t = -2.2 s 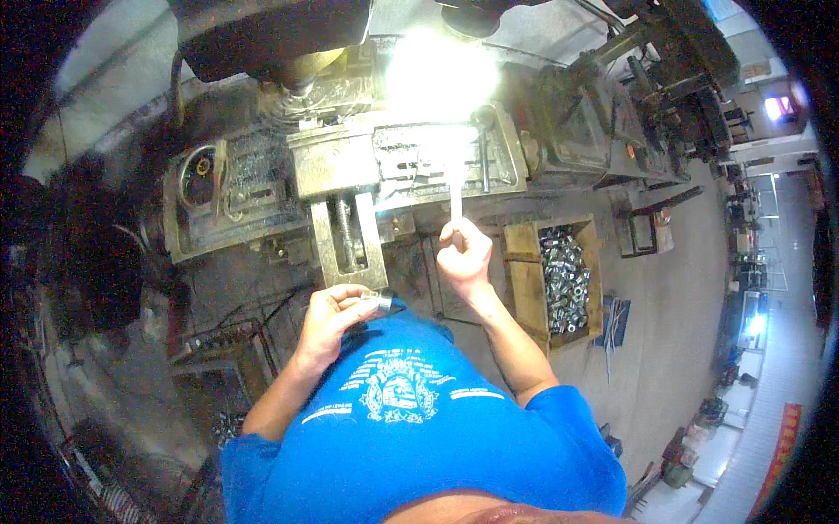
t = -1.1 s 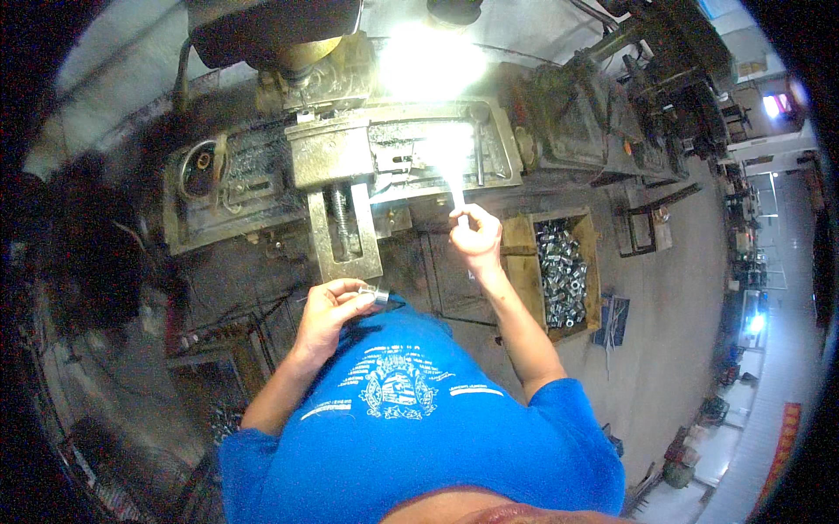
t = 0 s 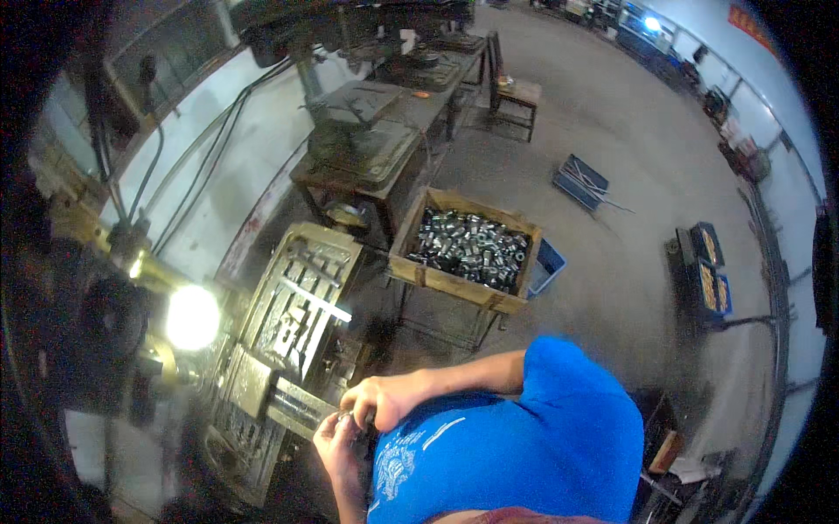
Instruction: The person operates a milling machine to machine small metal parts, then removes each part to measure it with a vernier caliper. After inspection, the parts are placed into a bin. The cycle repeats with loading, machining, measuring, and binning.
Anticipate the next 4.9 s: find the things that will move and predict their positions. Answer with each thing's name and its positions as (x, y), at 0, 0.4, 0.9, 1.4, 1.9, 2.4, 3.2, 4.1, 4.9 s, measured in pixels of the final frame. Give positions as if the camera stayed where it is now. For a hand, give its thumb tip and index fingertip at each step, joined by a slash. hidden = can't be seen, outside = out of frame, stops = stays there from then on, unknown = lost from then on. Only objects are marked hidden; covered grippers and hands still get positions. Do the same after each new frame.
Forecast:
small silver metal part: (347, 417) (394, 385) (494, 277) hidden hidden hidden hidden hidden hidden
small silver metal part: hidden hidden hidden hidden hidden hidden hidden outside (310, 437)
left hand: (349, 419)/(347, 413) (383, 386)/(386, 382) (345, 414)/(350, 410) (341, 418)/(346, 412) (334, 507)/(336, 502) outside outside outside (325, 441)/(306, 425)
right hand: (381, 421)/(363, 422) (418, 386)/(404, 385) (492, 274)/(496, 277) (434, 275)/(433, 267) (399, 343)/(393, 345) (389, 348)/(385, 352) (408, 342)/(398, 342) (400, 336)/(385, 335) (344, 431)/(323, 439)

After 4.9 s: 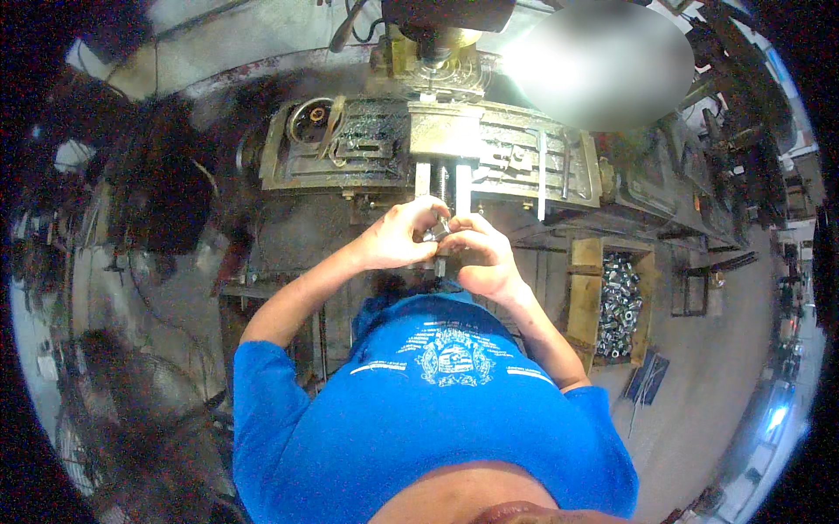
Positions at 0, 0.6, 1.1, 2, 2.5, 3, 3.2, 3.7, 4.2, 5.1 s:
small silver metal part: (437, 229) (400, 143) (410, 99) (415, 99) (412, 98) (412, 98) (415, 97) (416, 98) (427, 98) (427, 98)
wooden-handled brush: (333, 124) (333, 124) (333, 124) (333, 124) hidden hidden hidden hidden hidden (374, 94)
left hand: (439, 247)/(447, 219) (396, 141)/(401, 140) (408, 98)/(409, 97) (409, 101)/(411, 99) (403, 98)/(408, 101) (404, 97)/(409, 98) (407, 98)/(410, 99) (411, 97)/(408, 106) (364, 114)/(360, 108) (349, 116)/(353, 108)
right hand: (464, 267)/(449, 248) (519, 252)/(504, 223) (569, 305)/(564, 287) (548, 314)/(544, 291) (545, 318)/(541, 299) (546, 321)/(542, 300) (546, 322)/(543, 301) (541, 328)/(538, 309) (539, 324)/(537, 306) (541, 317)/(537, 299)

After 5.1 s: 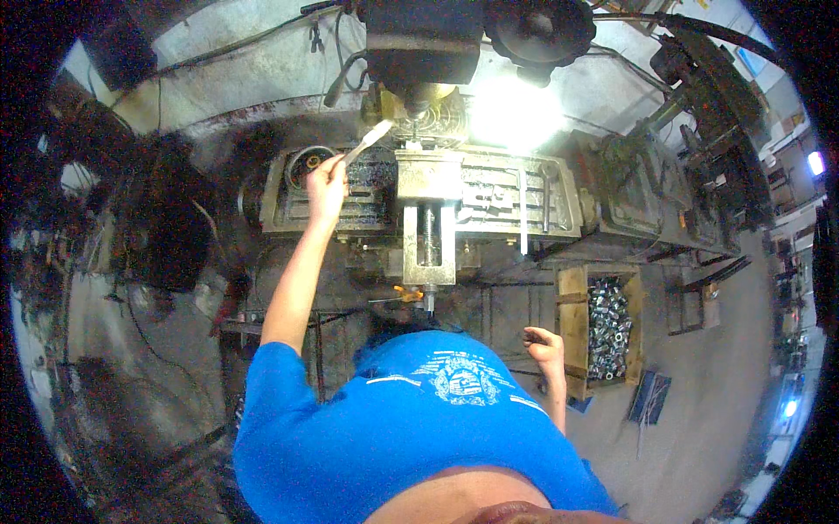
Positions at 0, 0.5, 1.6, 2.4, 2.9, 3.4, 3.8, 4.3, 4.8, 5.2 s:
wooden-handled brush: (366, 143) (387, 150) (329, 168) stops
long feed lever with black grip: (728, 37) (728, 37) (728, 37) (685, 140) (650, 195) (630, 194) (614, 194) (603, 192) (594, 185) (590, 184)
left hand: (343, 164)/(347, 156) (372, 157)/(372, 148) (384, 168)/(391, 146) (394, 169)/(403, 145) (393, 168)/(402, 147) (393, 166)/(403, 145) (392, 165)/(399, 143) (333, 247)/(337, 232) (345, 325)/(346, 315) (324, 329)/(327, 319)
right hand: (531, 347)/(526, 330) (530, 349)/(526, 332) (690, 265)/(703, 225) unknown

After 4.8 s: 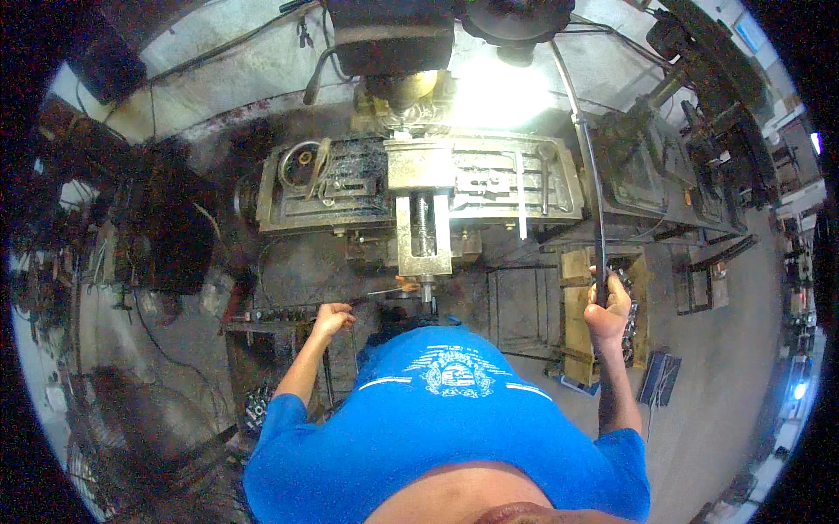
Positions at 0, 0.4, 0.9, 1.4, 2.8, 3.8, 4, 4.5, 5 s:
small silver metal part: (402, 135) (402, 135) (402, 135) (402, 135) (391, 136) (491, 270) (498, 276) (558, 297) (551, 304)
long feed lever with black grip: (591, 166) (587, 165) (584, 162) (571, 164) hidden hidden hidden hidden hidden
left hand: (349, 317)/(350, 307) (328, 322)/(332, 311) (342, 308)/(344, 297) (339, 318)/(338, 312) (385, 133)/(382, 138) (470, 279)/(471, 275) (478, 284)/(481, 282) (447, 295)/(450, 297) (453, 298)/(456, 299)
right hand: (587, 304)/(592, 270) (585, 298)/(588, 266) (579, 295)/(581, 263) (561, 279)/(567, 255) (641, 368)/(639, 339) (476, 325)/(475, 284) (483, 328)/(481, 291) (550, 339)/(547, 310) (542, 348)/(539, 319)

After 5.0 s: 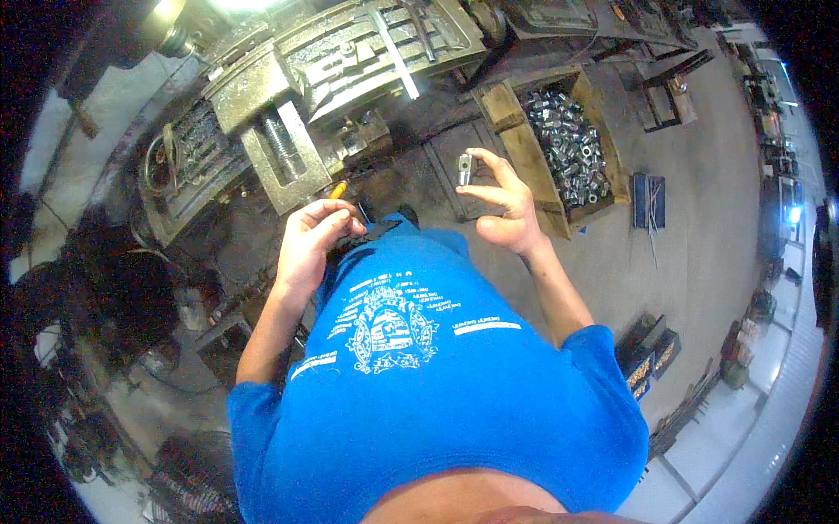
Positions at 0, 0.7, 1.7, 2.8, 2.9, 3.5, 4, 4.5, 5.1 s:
steel vernier caliper: (395, 54) (395, 54) (393, 53) (425, 111) (411, 122) (352, 170) (360, 173) (366, 168) (371, 168)
small silver metal part: (465, 169) (446, 172) (273, 210) (292, 206) (295, 209) (301, 226) (308, 231) (311, 227) (313, 226)
left hand: (345, 213)/(351, 210) (364, 205)/(372, 197) (297, 212)/(287, 194) (316, 213)/(310, 188) (320, 217)/(315, 191) (323, 232)/(320, 205) (330, 234)/(326, 208) (330, 229)/(330, 207) (331, 227)/(329, 205)
right hand: (484, 223)/(465, 189) (475, 225)/(449, 193) (405, 68)/(395, 79) (444, 139)/(409, 113) (439, 160)/(400, 133) (398, 207)/(356, 187) (406, 211)/(365, 193) (422, 205)/(383, 184) (408, 200)/(386, 183)

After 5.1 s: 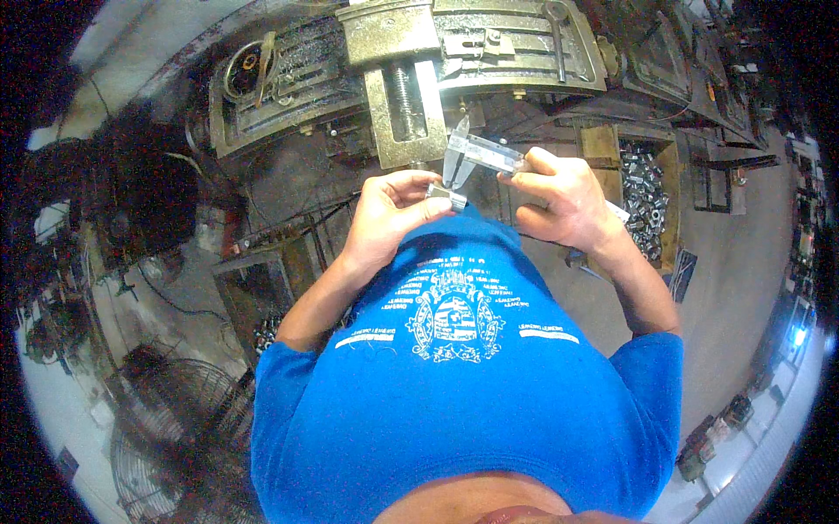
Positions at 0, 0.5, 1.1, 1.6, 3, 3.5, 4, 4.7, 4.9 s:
steel vernier caliper: (520, 166) (519, 166) (518, 164) (518, 163) (581, 89) (544, 96) stops
small silver metal part: (447, 198) (445, 196) (445, 194) hidden (444, 177) (439, 191) stops
right hand: (527, 207)/(513, 183) (521, 208)/(512, 185) (525, 205)/(509, 180) (520, 205)/(509, 181) (582, 114)/(558, 97) (539, 147)/(532, 132) stops

